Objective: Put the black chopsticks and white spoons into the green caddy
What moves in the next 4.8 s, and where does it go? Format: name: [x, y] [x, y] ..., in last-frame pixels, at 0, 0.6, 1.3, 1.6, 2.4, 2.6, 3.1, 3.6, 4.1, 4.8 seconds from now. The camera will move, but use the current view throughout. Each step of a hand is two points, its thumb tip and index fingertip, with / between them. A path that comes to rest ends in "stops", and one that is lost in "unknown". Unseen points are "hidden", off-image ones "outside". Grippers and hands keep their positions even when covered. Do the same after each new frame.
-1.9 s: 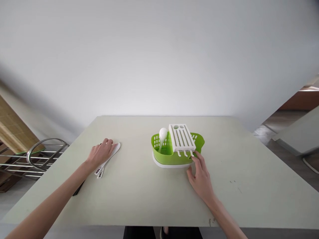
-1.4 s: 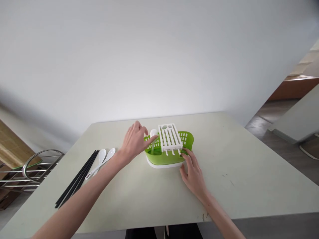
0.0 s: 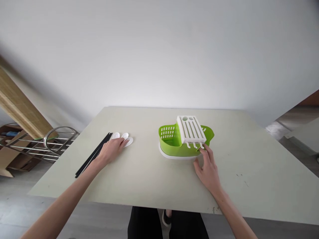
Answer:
green caddy with white top: [185, 139] [185, 139] [185, 137] [162, 126] [123, 115] stops
white spoon: [122, 139] [123, 139] [117, 144] stops
left hand: [127, 141]/[122, 148] [128, 143]/[124, 145] [202, 148]/[209, 131] [169, 127]/[173, 116] [139, 149]/[144, 145] [143, 166]/[147, 160] [141, 165]/[144, 157] stops
right hand: [197, 159]/[197, 149] [197, 159]/[197, 148] [198, 159]/[199, 146] [202, 158]/[209, 143] [201, 157]/[204, 148] [201, 158]/[201, 151] [198, 164]/[195, 160] [199, 164]/[196, 166] [200, 163]/[195, 163] [198, 165]/[194, 163]

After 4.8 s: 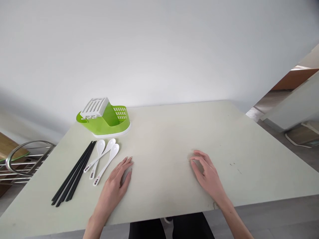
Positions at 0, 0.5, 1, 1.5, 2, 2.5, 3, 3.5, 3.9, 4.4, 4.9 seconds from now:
bundle of black chopsticks: [75, 174] [75, 174] [75, 174] [71, 178] [70, 180] [59, 178] [106, 153] [159, 153] [158, 165] stops
left hand: [131, 174]/[134, 164] [130, 177]/[131, 164] [80, 163]/[71, 154] [90, 161]/[78, 157] [83, 168]/[76, 167] [69, 167]/[68, 168] [112, 153]/[108, 156] [154, 156]/[155, 156] [158, 157]/[156, 155] [140, 155]/[135, 147] [110, 159]/[93, 154]

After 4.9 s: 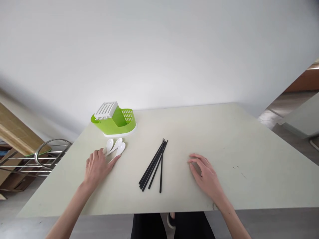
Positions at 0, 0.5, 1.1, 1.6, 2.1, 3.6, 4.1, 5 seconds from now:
green caddy with white top: [115, 121] [115, 121] [115, 121] [115, 121] [115, 121] [144, 117] [174, 118] [176, 120]
bunch of white spoons: [112, 150] [119, 151] [182, 151] [188, 156] [190, 158] [185, 163] stops
left hand: [117, 156]/[103, 150] [119, 154]/[116, 159] [180, 156]/[173, 159] [185, 161]/[179, 161] [191, 166]/[180, 162] [144, 109]/[142, 103] [186, 110]/[179, 103] [151, 166]/[149, 163]
right hand: [192, 165]/[189, 165] [191, 165]/[188, 164] [195, 161]/[192, 155] [200, 161]/[201, 146] [201, 162]/[200, 148] [204, 161]/[203, 149] [205, 161]/[204, 150] [203, 161]/[203, 152]

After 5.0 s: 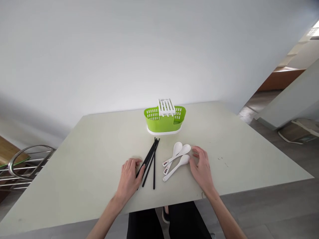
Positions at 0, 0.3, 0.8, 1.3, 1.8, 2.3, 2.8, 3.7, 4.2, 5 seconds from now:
pair of black chopsticks: [147, 159] [144, 160] [142, 162] [142, 163] [132, 161] [123, 162] [155, 171] [156, 171] [152, 159] [158, 106]
left hand: [144, 166]/[142, 164] [140, 166]/[138, 165] [138, 165]/[137, 169] [139, 166]/[136, 170] [123, 168]/[123, 173] [124, 167]/[120, 174] [155, 185]/[152, 190] [155, 181]/[156, 187] [150, 170]/[150, 174] [124, 149]/[125, 154]
right hand: [192, 157]/[192, 148] [193, 157]/[192, 148] [191, 139]/[188, 127] [180, 133]/[176, 118] [184, 136]/[176, 124] [188, 139]/[180, 127] [156, 155]/[151, 161] [150, 159]/[148, 168] [157, 135]/[162, 141] [158, 91]/[161, 95]

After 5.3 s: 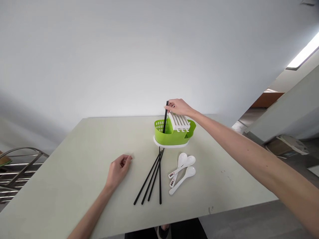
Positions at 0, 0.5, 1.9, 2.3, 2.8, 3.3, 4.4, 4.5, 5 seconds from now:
pair of black chopsticks: [151, 177] [151, 177] [147, 165] [134, 164] [147, 155] [166, 157] [164, 101] [164, 105] [165, 114]
pair of black chopsticks: [158, 176] [158, 176] [146, 165] [132, 166] [125, 172] stops
left hand: [132, 156]/[131, 162] [130, 158]/[130, 165] [137, 177]/[138, 182] [121, 171]/[123, 176] [145, 162]/[141, 165] [169, 161]/[168, 161] [163, 91]/[157, 94] [162, 98]/[158, 100] [166, 110]/[161, 111]
right hand: [164, 107]/[168, 110] [174, 108]/[175, 102] [216, 165]/[212, 164] [215, 166]/[211, 165] [213, 170]/[208, 168] [177, 177]/[167, 184] [225, 161]/[218, 161] [224, 164]/[217, 166] [220, 166]/[212, 167]

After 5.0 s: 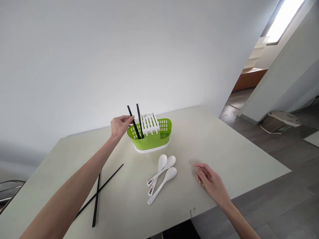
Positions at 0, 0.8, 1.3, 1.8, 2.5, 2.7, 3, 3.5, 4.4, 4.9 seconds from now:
pair of black chopsticks: [98, 192] [98, 192] [97, 196] [97, 188] [127, 188] [125, 192] [125, 195] [128, 177] [128, 126] [129, 126]
left hand: [135, 117]/[133, 119] [116, 130]/[113, 130] [105, 191]/[97, 190] [100, 186]/[100, 190] [128, 189]/[132, 184] [121, 187]/[125, 183] [116, 185]/[120, 185] [117, 166]/[119, 168] [128, 121]/[125, 123] [119, 123]/[115, 125]
right hand: [197, 167]/[193, 168] [196, 168]/[193, 167] [197, 171]/[194, 169] [197, 172]/[195, 170] [139, 209]/[132, 212] [141, 213]/[134, 215] [145, 216]/[137, 219] [155, 199]/[146, 194] [192, 166]/[189, 163] [192, 167]/[189, 165]

